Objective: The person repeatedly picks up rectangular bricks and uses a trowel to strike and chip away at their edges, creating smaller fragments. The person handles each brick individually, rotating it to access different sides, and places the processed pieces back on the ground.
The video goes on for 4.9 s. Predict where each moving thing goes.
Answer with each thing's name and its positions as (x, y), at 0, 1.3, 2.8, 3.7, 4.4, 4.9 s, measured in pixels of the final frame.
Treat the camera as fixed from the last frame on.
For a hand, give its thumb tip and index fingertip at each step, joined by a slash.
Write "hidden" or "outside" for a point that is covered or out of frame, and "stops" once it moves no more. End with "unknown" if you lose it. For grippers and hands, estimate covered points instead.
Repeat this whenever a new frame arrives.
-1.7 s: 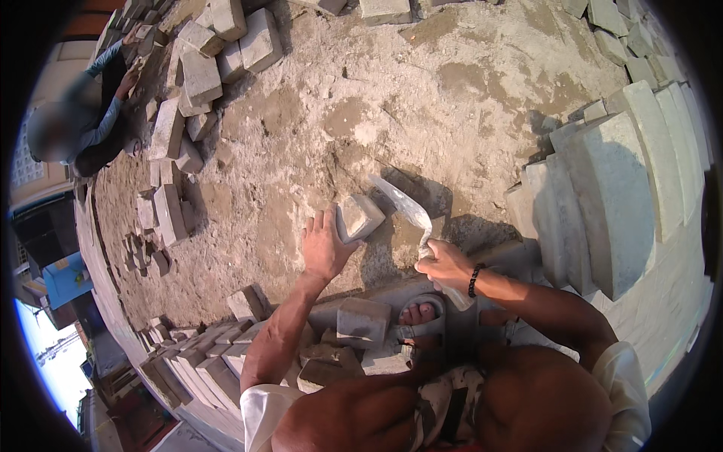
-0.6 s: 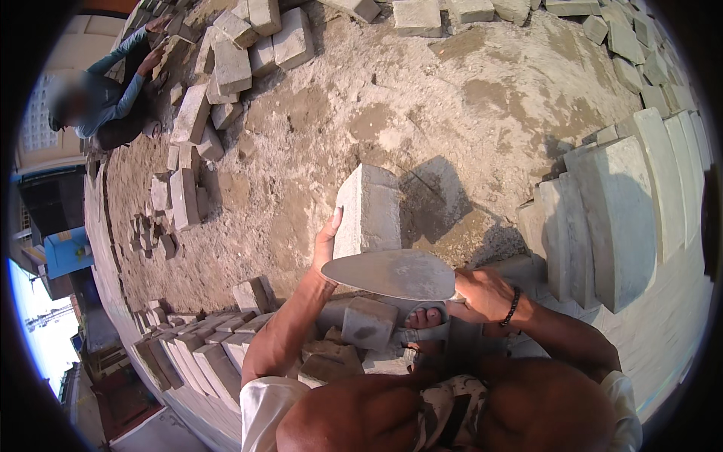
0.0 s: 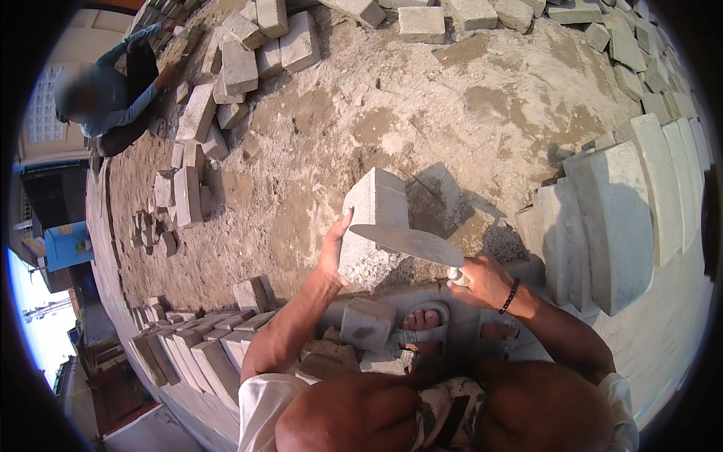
metal trowel with wooden handle: (418, 245) (411, 249) (465, 179) (436, 247) (458, 215) (443, 227)
gray paving brick with a broken end: (375, 220) (380, 230) (389, 258) (384, 240) (368, 240) (318, 273)
left hand: (347, 210)/(371, 208) (358, 216)/(381, 217) (360, 247)/(379, 231) (349, 219)/(384, 213) (347, 225)/(369, 212) (331, 290)/(283, 229)
right hand: (454, 281)/(453, 267) (446, 291)/(446, 278) (451, 250)/(446, 230) (454, 305)/(456, 285) (469, 273)/(473, 261) (458, 286)/(460, 278)

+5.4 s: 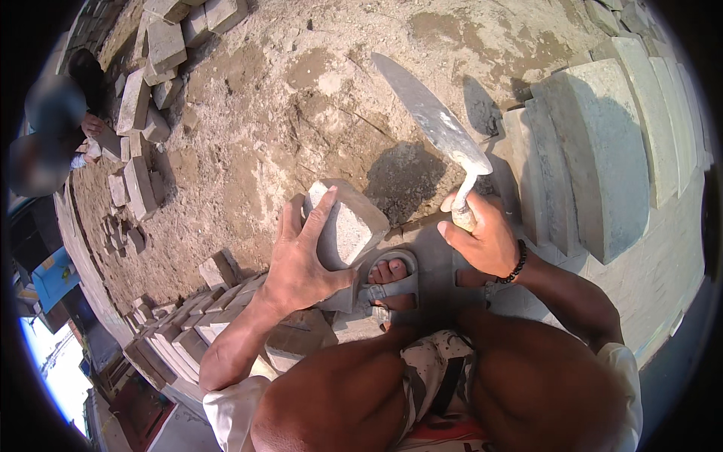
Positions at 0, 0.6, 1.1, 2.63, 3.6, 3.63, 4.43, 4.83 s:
metal trowel with wooden handle: (447, 133) hidden hidden (440, 159) (460, 180) (460, 180) (470, 182) (471, 172)
gray paving brick with a broken end: (345, 224) (492, 256) (503, 270) hidden hidden hidden hidden hidden
left hand: (349, 277)/(331, 191) (470, 278)/(523, 255) (496, 319)/(544, 299) (228, 71)/(219, 81) (190, 51)/(191, 67) (193, 51)/(195, 65) (183, 54)/(190, 73) (197, 50)/(180, 76)
right hand: (446, 228)/(449, 210) (623, 312)/(647, 287) (621, 317)/(647, 300) (448, 237)/(464, 219) (456, 251)/(472, 255) (456, 251)/(472, 254) (472, 256)/(483, 254) (468, 255)/(493, 247)

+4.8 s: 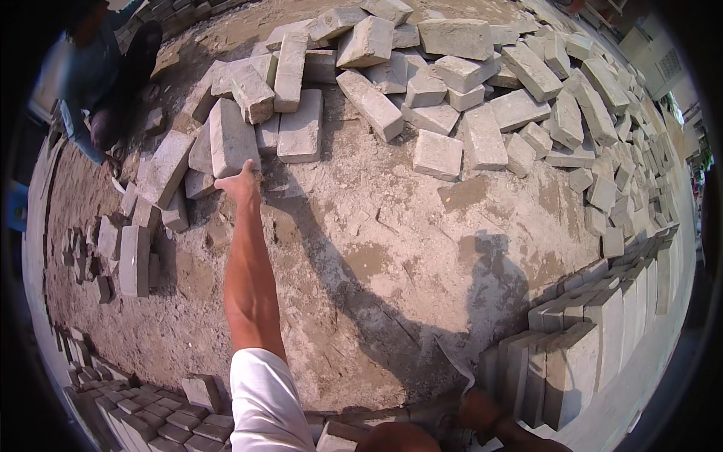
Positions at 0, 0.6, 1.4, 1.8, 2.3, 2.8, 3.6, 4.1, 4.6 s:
metal trowel with wooden handle: (458, 360) (454, 358) (444, 350) (415, 377) (375, 371) (363, 396) (368, 391) (395, 369) (367, 394)
whole gray paving brick: (233, 138) (234, 156) (404, 401) (405, 404) (386, 407) stops
left hand: (247, 159)/(218, 173) (248, 181)/(218, 190) (358, 385)/(341, 349) (357, 394)/(334, 368) (342, 406)/(313, 382) stops
right hand: (447, 422)/(466, 415) (447, 414)/(465, 398) (445, 405)/(454, 391) (423, 438)/(430, 421) (408, 423)/(413, 407) (401, 434)/(407, 419) (407, 431)/(411, 418) (420, 417)/(428, 405) (412, 434)/(418, 420)

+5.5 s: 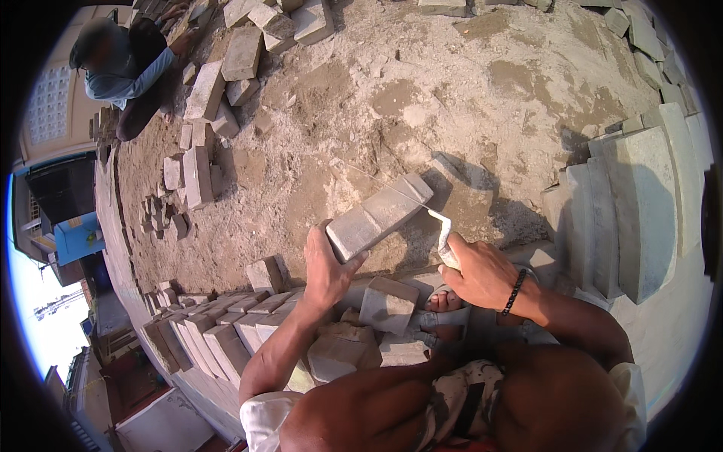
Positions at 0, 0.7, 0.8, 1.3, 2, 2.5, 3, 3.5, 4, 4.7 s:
metal trowel with wooden handle: (407, 198) (457, 185) (455, 192) (417, 215) (444, 197) (472, 154) (424, 180) (426, 182) (435, 171) (392, 216)
whole gray paving brick: (378, 217) (364, 223) (368, 226) (365, 228) (365, 214) (399, 171) (372, 198) (366, 209) (367, 207) (378, 182)
left hand: (363, 255)/(331, 220) (340, 257)/(319, 226) (342, 260)/(325, 227) (381, 242)/(358, 201) (387, 221)/(363, 184) (406, 202)/(372, 156) (365, 227)/(331, 193) (352, 245)/(320, 216) (360, 242)/(325, 210) (384, 213)/(353, 182)
right hand: (448, 271)/(457, 252) (461, 249)/(472, 242) (454, 257)/(466, 255) (416, 272)/(427, 274) (449, 244)/(452, 245) (471, 230)/(473, 223) (438, 268)/(447, 246) (446, 254)/(456, 240) (461, 244)/(466, 221) (458, 268)/(454, 239)

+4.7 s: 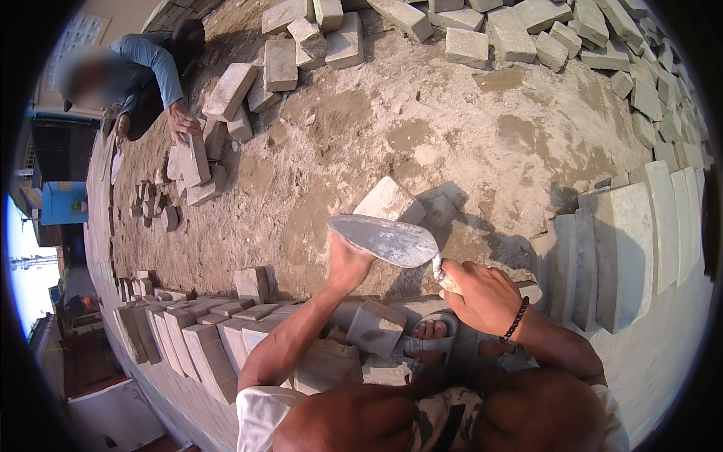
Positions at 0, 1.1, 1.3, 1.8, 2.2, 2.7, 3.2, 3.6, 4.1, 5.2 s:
metal trowel with wooden handle: (395, 242) (440, 262) (447, 269) (418, 274) (447, 260) (451, 262) (424, 255) (477, 223) (438, 233) (437, 247)
whole gray paving brick: (384, 210) (371, 246) (374, 254) (377, 274) (383, 281) (378, 282) (373, 250) (356, 264) (362, 242) (237, 362)
left hand: (386, 239)/(360, 207) (321, 254)/(328, 245) (325, 250)/(338, 250) (331, 258)/(344, 262) (357, 272)/(352, 269) (388, 279)/(370, 263) (354, 288)/(335, 238) (344, 264)/(347, 243) (328, 231)/(361, 228) (234, 377)/(203, 355)
right hand: (451, 295)/(449, 269) (454, 316)/(461, 304) (471, 326)/(476, 307) (461, 330)/(462, 307) (468, 313)/(475, 302) (465, 318)/(471, 303) (451, 322)/(454, 304) (473, 290)/(477, 281) (456, 296)/(460, 277) (454, 307)/(455, 293)

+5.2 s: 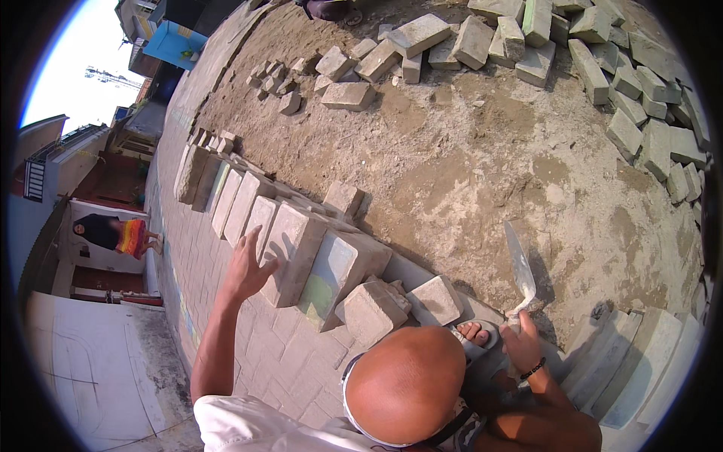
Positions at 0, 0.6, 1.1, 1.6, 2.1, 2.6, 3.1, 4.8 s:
metal trowel with wooden handle: (522, 271) (525, 283) (525, 279) (547, 295) (543, 285) (551, 284) (552, 278) (547, 218)
whole gray paving brick: (293, 253) (292, 263) (285, 229) stops
left hand: (280, 264)/(264, 228) (310, 243)/(306, 220) (336, 251)/(343, 216) (417, 253)/(441, 234) (405, 196)/(408, 181) (353, 211)/(343, 190) (353, 211)/(342, 192) (517, 174)/(500, 150)
right hand: (504, 327)/(509, 318) (506, 332)/(511, 325) (510, 327)/(520, 319) (518, 339)/(528, 329) (520, 333)/(527, 319) (529, 329)/(534, 317) (527, 325)/(535, 312) (568, 147)/(584, 128)

